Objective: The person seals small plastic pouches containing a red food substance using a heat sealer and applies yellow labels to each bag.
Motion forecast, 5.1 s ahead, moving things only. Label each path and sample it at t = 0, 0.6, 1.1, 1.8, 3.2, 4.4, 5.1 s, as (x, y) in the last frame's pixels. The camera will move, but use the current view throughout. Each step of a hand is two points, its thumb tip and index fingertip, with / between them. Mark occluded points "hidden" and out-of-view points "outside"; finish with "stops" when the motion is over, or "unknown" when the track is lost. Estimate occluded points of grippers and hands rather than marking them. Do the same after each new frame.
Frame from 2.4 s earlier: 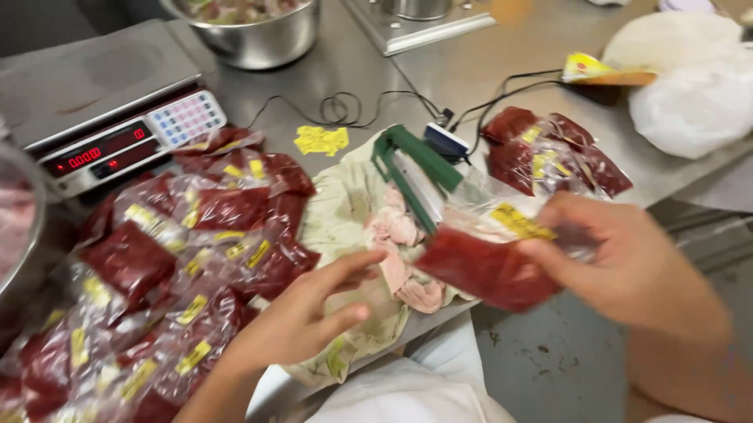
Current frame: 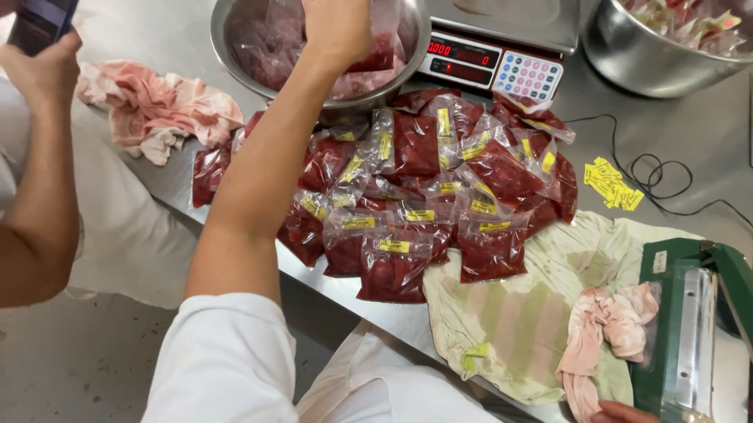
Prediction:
unlabeled red pouch: (372, 47) (509, 315) (524, 318) (523, 312) (525, 318) (506, 304) (529, 314)
pink stained rag: (602, 337) (602, 337) (602, 337) (602, 337) (588, 341) (516, 339) (573, 360)
left hand: (357, 30)/(363, 25) (515, 305)/(507, 286) (505, 300)/(507, 299) (506, 294)/(510, 274) (501, 290)/(501, 291) (504, 294)/(506, 296) (509, 293)/(510, 293)

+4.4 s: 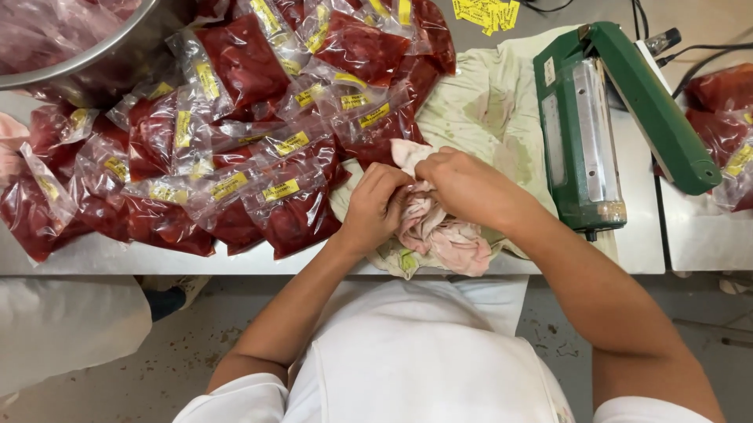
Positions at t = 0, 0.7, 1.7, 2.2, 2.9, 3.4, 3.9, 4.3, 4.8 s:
unlabeled red pouch: (416, 193) (440, 192) (413, 196) (417, 194) hidden hidden (466, 188) (564, 163) (508, 163)
pink stained rag: (441, 221) (494, 216) (442, 215) (442, 224) (460, 214) (463, 222) (461, 219) (475, 228) (459, 227)
left hand: (410, 184)/(413, 184) (412, 181)/(415, 180) (408, 187)/(410, 186) (406, 189)/(409, 191) (444, 181)/(433, 184) (451, 186)/(449, 183) (471, 165)/(458, 171) (568, 146)/(556, 131) (509, 128)/(518, 118)
right hand: (436, 199)/(433, 188) (520, 199)/(530, 170) (461, 214)/(449, 178) (466, 198)/(448, 188) (492, 201)/(472, 178) (444, 225)/(451, 155) (470, 205)/(478, 174) (573, 174)/(528, 131) (542, 153)/(506, 134)

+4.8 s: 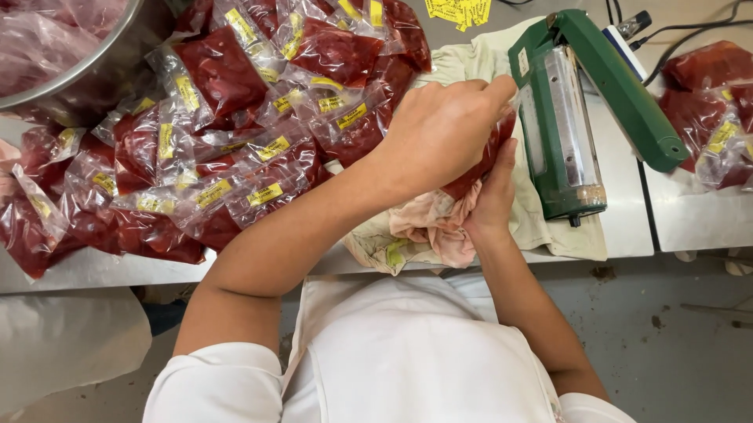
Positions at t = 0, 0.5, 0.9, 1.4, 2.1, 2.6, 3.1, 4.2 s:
unlabeled red pouch: (482, 155) (424, 184) (428, 175) (430, 173) hidden hidden (415, 175) (427, 184)
pink stained rag: (438, 223) (438, 223) (438, 223) (444, 207) (401, 214) (424, 206) (446, 205) (458, 196)
left hand: (477, 120)/(485, 109) (461, 172)/(457, 160) (396, 174)/(393, 165) (402, 167)/(405, 163) (394, 172)/(392, 163) (394, 173)/(397, 173) (388, 163)/(391, 164) (390, 174)/(399, 182)
right hand: (514, 143)/(482, 127) (453, 170)/(457, 166) (455, 167)/(457, 163) (489, 148)/(488, 117) (386, 212)/(371, 132) (433, 184)/(432, 165) (469, 168)/(480, 93) (464, 168)/(457, 171)

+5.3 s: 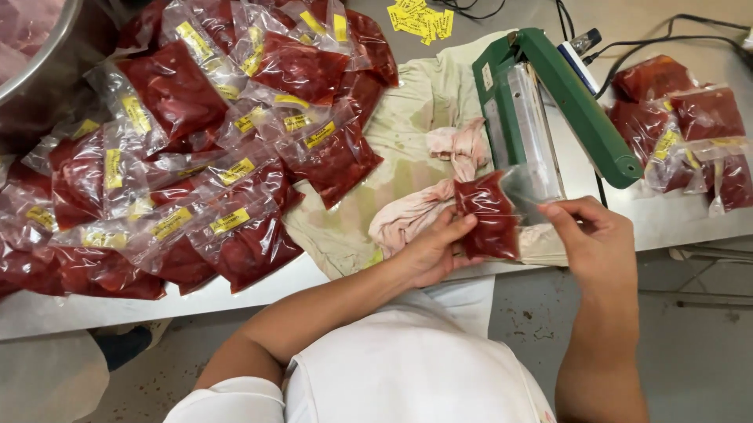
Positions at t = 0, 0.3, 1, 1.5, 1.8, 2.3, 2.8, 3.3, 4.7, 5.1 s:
unlabeled red pouch: (494, 215) (513, 163) (515, 135) (516, 135) (514, 137) (510, 138) (512, 136) (515, 135) (525, 155) (516, 125)
left hand: (472, 218)/(472, 208) (502, 167)/(493, 163) (509, 124)/(499, 123) (504, 134)/(496, 122) (505, 135)/(496, 123) (505, 136)/(495, 126) (504, 128)/(496, 123) (513, 123)/(498, 119) (506, 163)/(506, 149) (499, 135)/(493, 130)
right hand: (547, 205)/(543, 205) (573, 148)/(571, 151) (577, 127)/(571, 117) (602, 138)/(593, 141) (615, 129)/(608, 106) (585, 163)/(581, 144) (584, 164)/(581, 144) (594, 155)/(583, 132) (584, 132)/(574, 133) (640, 71)/(631, 64)

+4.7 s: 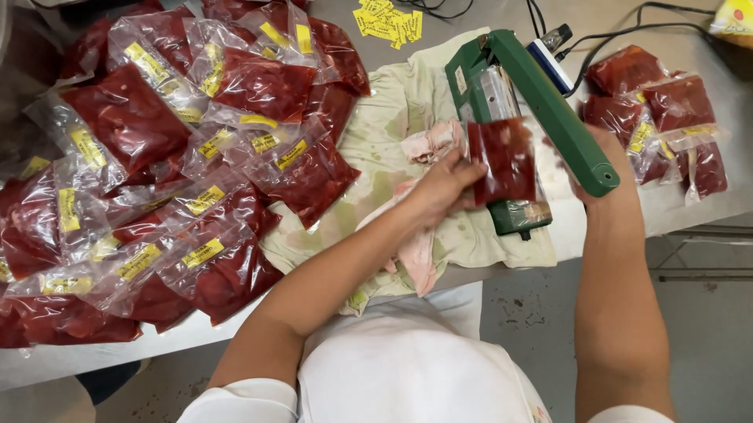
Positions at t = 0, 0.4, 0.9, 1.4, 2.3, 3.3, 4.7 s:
unlabeled red pouch: (506, 161) (495, 130) (489, 132) (492, 135) (486, 130) (377, 218) (383, 221)
pink stained rag: (415, 229) (415, 229) (415, 229) (415, 229) (415, 229) (484, 199) (440, 222)
left hand: (487, 172)/(486, 156) (479, 142)/(472, 135) (476, 142)/(471, 136) (472, 128)/(471, 133) (485, 119)/(483, 112) (372, 212)/(358, 183) (363, 220)/(373, 207)
right hand: (563, 136)/(553, 136) (615, 77)/(606, 70) (570, 164)/(562, 140) (566, 164)/(559, 144) (620, 107)/(617, 86) (555, 223)/(537, 202) (431, 233)/(415, 201)

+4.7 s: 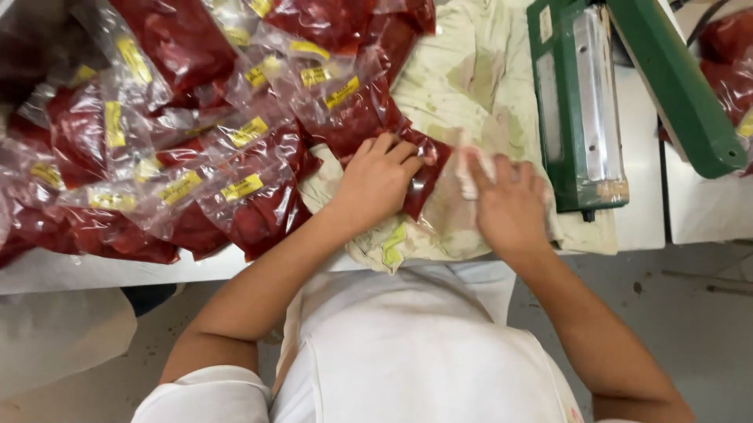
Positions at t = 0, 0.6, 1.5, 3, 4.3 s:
unlabeled red pouch: (426, 173) (428, 159) (415, 163) (415, 163) (430, 141)
pink stained rag: (488, 182) (472, 218) (509, 222) (505, 205) (551, 156)
left hand: (405, 169)/(418, 156) (408, 174)/(424, 158) (436, 207)/(426, 206) (415, 196)/(408, 200) (401, 156)/(390, 128)
right hand: (477, 192)/(464, 155) (458, 241)/(425, 220) (470, 223)/(458, 201) (459, 203)/(439, 182) (450, 144)/(447, 141)

